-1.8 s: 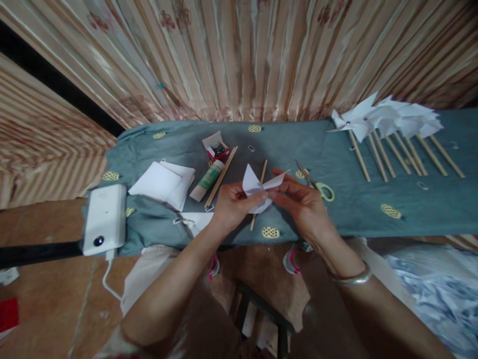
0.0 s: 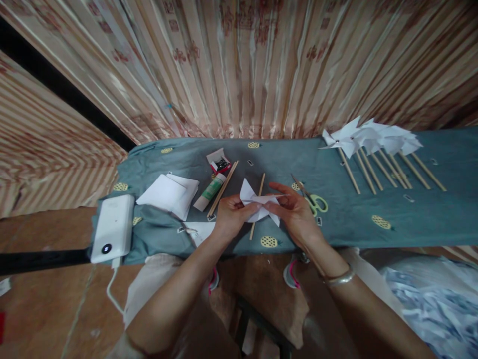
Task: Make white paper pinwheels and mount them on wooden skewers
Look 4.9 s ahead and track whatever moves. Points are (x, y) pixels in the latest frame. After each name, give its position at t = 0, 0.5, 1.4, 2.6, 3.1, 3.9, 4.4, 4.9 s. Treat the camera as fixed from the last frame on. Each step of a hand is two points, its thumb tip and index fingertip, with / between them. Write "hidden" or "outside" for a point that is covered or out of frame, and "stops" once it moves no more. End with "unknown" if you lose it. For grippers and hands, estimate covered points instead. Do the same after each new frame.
white paper pinwheel: (260, 203) (261, 204) (260, 202) (308, 188) (324, 184) (271, 258) (268, 245) (266, 241)
wooden skewer: (258, 206) (258, 206) (258, 206) (259, 206) (263, 203) (263, 254) (265, 255) (266, 257)
left hand: (266, 205)/(258, 203) (266, 206)/(259, 203) (265, 206)/(258, 201) (263, 208)/(265, 201) (259, 213)/(265, 206) (266, 260)/(271, 267) (263, 259)/(269, 271) (262, 262)/(268, 274)
right hand: (263, 203)/(269, 186) (264, 204)/(269, 189) (263, 204)/(267, 191) (311, 187)/(314, 182) (329, 186)/(329, 179) (278, 257)/(275, 239) (279, 245)/(273, 228) (278, 242)/(271, 221)

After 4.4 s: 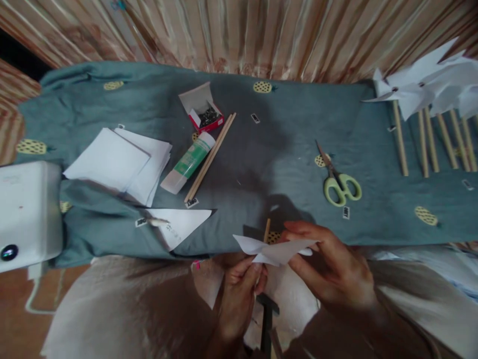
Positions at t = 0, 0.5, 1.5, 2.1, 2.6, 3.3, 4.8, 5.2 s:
white paper pinwheel: (273, 250) (272, 247) (271, 245) (273, 240) (265, 227) (267, 234) (264, 227) (285, 191)
wooden skewer: (264, 253) (265, 253) (267, 256) (267, 257) (265, 296) (274, 324) (269, 319) (277, 299)
left hand: (262, 261)/(268, 272) (260, 262)/(266, 272) (262, 262)/(264, 264) (264, 263)/(264, 271) (274, 275)/(272, 278) (289, 317)/(274, 287) (284, 313)/(271, 282) (306, 295)/(281, 257)
right hand: (289, 250)/(285, 227) (290, 246)/(285, 220) (290, 245)/(281, 222) (284, 236)/(282, 215) (271, 224)/(270, 215) (266, 226)/(275, 214) (259, 217)/(269, 215) (331, 144)/(292, 171)

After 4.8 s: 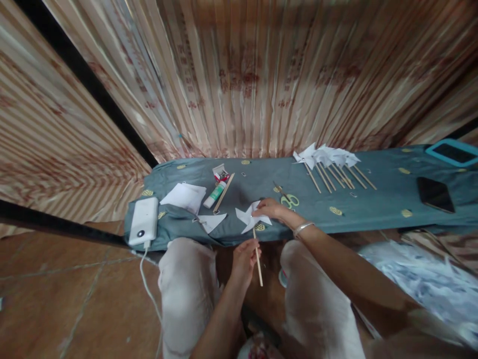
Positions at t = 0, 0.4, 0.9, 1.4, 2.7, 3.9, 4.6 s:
white paper pinwheel: (252, 216) (254, 195) (255, 171) (259, 173) (258, 177) (255, 175) (267, 177)
wooden skewer: (258, 254) (256, 231) (252, 202) (252, 202) (253, 204) (252, 203) (258, 206)
left hand: (261, 242)/(258, 242) (260, 218)/(258, 221) (258, 191)/(255, 194) (256, 197)/(254, 200) (257, 201)/(254, 205) (256, 200)/(253, 203) (264, 205)/(259, 206)
right hand: (251, 217)/(256, 215) (264, 180)/(259, 191) (259, 184)/(254, 190) (253, 187)/(252, 191) (268, 181)/(270, 184) (261, 181)/(262, 191) (281, 171)/(278, 179)

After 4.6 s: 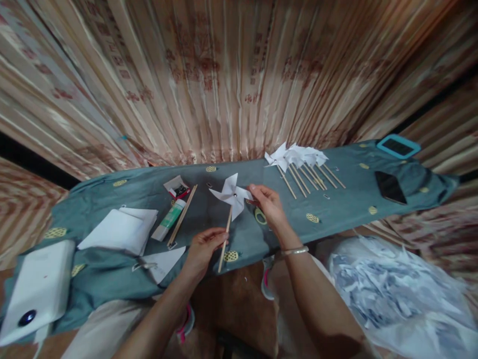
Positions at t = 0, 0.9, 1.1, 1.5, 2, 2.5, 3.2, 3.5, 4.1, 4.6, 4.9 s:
right hand: (251, 186)/(248, 193) (240, 197)/(245, 201) (239, 201)/(244, 199) (239, 203)/(245, 200) (238, 204)/(244, 202) (237, 207)/(240, 204) (242, 195)/(242, 205) (242, 197)/(243, 205) (241, 199)/(244, 207) (241, 200)/(245, 207) (237, 203)/(241, 206)

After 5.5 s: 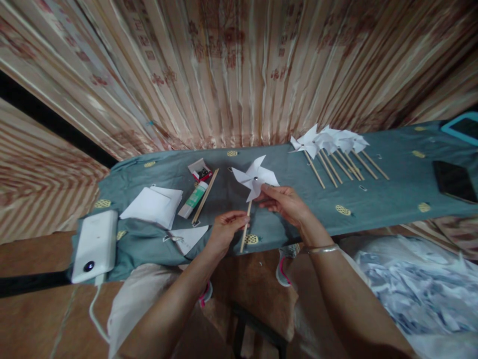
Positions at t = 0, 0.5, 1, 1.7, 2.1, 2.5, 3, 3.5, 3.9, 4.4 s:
right hand: (260, 187)/(259, 198) (291, 170)/(291, 177) (274, 177)/(276, 182) (271, 179)/(276, 188) (267, 183)/(272, 190) (263, 186)/(267, 189) (259, 189)/(264, 191) (255, 193)/(260, 194) (263, 184)/(261, 188) (271, 178)/(270, 184)

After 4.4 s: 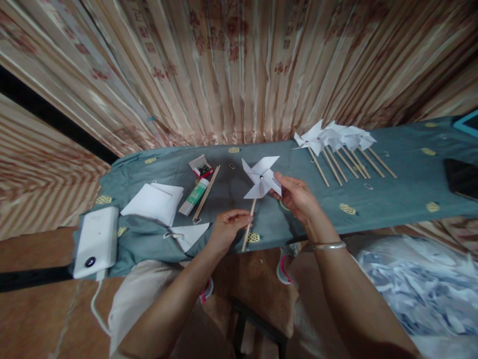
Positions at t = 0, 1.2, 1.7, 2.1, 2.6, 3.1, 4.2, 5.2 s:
right hand: (274, 175)/(273, 181) (270, 179)/(270, 184) (267, 181)/(268, 186) (265, 182)/(267, 189) (262, 184)/(263, 192) (258, 186)/(259, 193) (258, 185)/(254, 195) (278, 172)/(275, 180)

